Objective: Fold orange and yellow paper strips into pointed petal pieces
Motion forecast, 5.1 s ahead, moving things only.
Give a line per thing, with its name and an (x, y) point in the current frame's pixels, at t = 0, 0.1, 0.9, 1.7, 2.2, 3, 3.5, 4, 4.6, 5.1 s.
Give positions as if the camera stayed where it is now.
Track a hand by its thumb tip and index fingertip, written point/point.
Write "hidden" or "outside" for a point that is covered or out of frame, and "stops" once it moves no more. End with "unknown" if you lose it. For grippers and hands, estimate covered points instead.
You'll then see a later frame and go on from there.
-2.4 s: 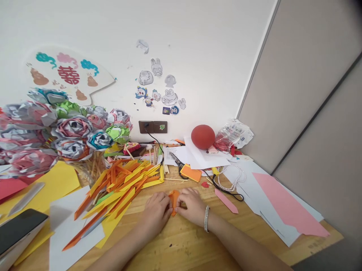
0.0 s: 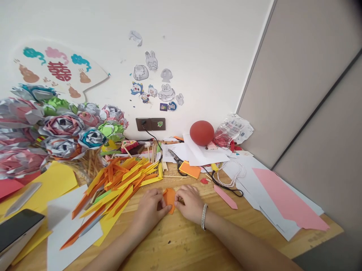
left hand: (170, 206)/(164, 210) (170, 205)/(164, 210) (170, 205)/(164, 210) (164, 200)/(171, 195) unknown
right hand: (175, 203)/(176, 203) (171, 208)/(176, 203) (177, 200)/(177, 199) (178, 208)/(176, 198) (176, 201)/(180, 201) (177, 194)/(179, 195) (177, 198)/(178, 198) (176, 196)/(174, 195) (187, 197)/(176, 200) (179, 208)/(171, 208)

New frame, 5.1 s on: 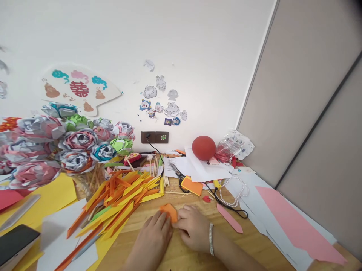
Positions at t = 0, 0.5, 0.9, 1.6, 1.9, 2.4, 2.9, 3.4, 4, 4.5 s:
orange paper strip: (170, 214) (174, 222) (171, 219) (171, 217) (171, 216) (172, 216) (172, 218) (172, 217) (171, 222) (171, 224)
left hand: (167, 230)/(172, 222) (172, 243)/(175, 225) (162, 223)/(166, 217) (164, 218)/(164, 224) (163, 216)/(163, 222) (162, 218)/(161, 220) (167, 220)/(169, 220) (165, 214)/(163, 220) (169, 220)/(167, 227) (169, 223)/(165, 232)
right hand: (181, 229)/(173, 229) (183, 219)/(178, 218) (177, 224)/(177, 219) (178, 218)/(180, 218) (177, 217)/(177, 216) (187, 218)/(178, 222) (177, 218)/(176, 220) (178, 212)/(177, 213) (171, 225)/(172, 224) (174, 226)/(170, 230)

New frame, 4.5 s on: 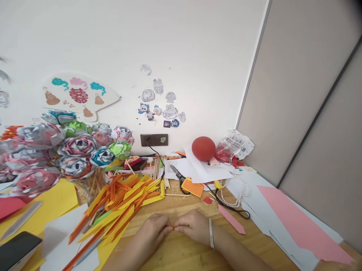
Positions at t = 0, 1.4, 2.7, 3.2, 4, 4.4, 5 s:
orange paper strip: (173, 227) (143, 190) hidden hidden hidden hidden hidden
orange paper strip: (193, 187) (193, 187) (194, 190) (174, 218) (175, 221) stops
left hand: (170, 225)/(167, 235) (143, 197)/(145, 198) (149, 214)/(159, 205) (181, 247)/(188, 243) (171, 243)/(179, 231) stops
right hand: (175, 229)/(172, 232) (188, 206)/(181, 207) (200, 192)/(197, 196) (180, 217)/(179, 221) (182, 219)/(180, 220) (183, 217)/(180, 219) (178, 220)/(177, 213)

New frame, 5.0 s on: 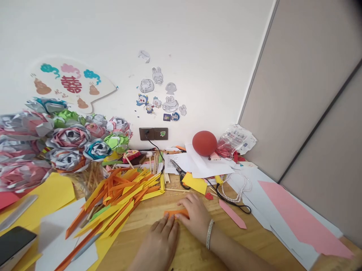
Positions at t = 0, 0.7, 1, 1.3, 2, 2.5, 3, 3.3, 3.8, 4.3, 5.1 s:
orange paper strip: (176, 215) (178, 214) (179, 217) (176, 219) (171, 210) (173, 214) (172, 212) stops
left hand: (170, 237)/(178, 224) (171, 235)/(178, 225) (170, 224)/(177, 217) (171, 224)/(168, 232) (169, 221)/(171, 225) (170, 223)/(171, 230) (169, 221)/(169, 226) (169, 219)/(169, 224) (170, 216)/(169, 221) (169, 218)/(169, 221) (157, 207)/(160, 198)
right hand: (178, 214)/(177, 208) (190, 214)/(188, 207) (177, 224)/(179, 216) (177, 228)/(175, 220) (182, 219)/(169, 216) (177, 228)/(175, 226) (174, 221)/(176, 220) (175, 219)/(176, 219) (175, 215)/(178, 216) (172, 224)/(175, 214) (175, 224)/(175, 212)

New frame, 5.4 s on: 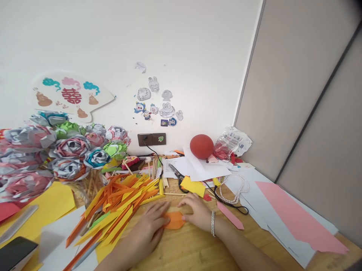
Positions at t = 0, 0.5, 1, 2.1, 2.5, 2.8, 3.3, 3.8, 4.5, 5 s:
left hand: (161, 226)/(174, 223) (171, 224)/(175, 228) (168, 226)/(171, 231) (171, 227)/(167, 231) (171, 226)/(168, 229) (171, 227)/(168, 229) (170, 225)/(166, 227) (162, 217)/(171, 213) (164, 223)/(170, 221) (166, 220)/(166, 228)
right hand: (182, 218)/(179, 208) (172, 230)/(172, 225) (177, 218)/(174, 224) (175, 227)/(178, 225) (177, 228)/(176, 229) (179, 243)/(177, 242) (180, 230)/(179, 229) (177, 242)/(181, 235) (179, 228)/(182, 222) (180, 220)/(181, 220)

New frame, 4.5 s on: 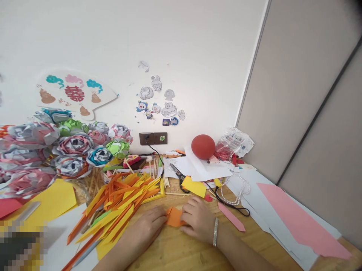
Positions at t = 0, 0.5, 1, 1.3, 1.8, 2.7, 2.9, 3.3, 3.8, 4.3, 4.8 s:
orange paper strip: (175, 217) (174, 215) (173, 214) (173, 215) (172, 214) (172, 215) (170, 213) (176, 228) (174, 225) (174, 219) (173, 219)
left hand: (164, 222)/(171, 221) (167, 220)/(166, 228) (166, 217)/(163, 226) (164, 217)/(163, 225) (165, 218)/(162, 225) (161, 219)/(158, 220) (163, 224)/(168, 210) (167, 220)/(171, 219) (168, 220)/(166, 226) (167, 220)/(166, 228) (166, 218)/(164, 224)
right hand: (180, 228)/(183, 222) (180, 220)/(182, 220) (179, 221)/(182, 218) (181, 215)/(182, 217) (174, 216)/(176, 218) (191, 218)/(179, 219) (189, 217)/(178, 216) (183, 218)/(174, 215) (177, 237)/(182, 225) (180, 222)/(183, 222) (178, 220)/(174, 223)

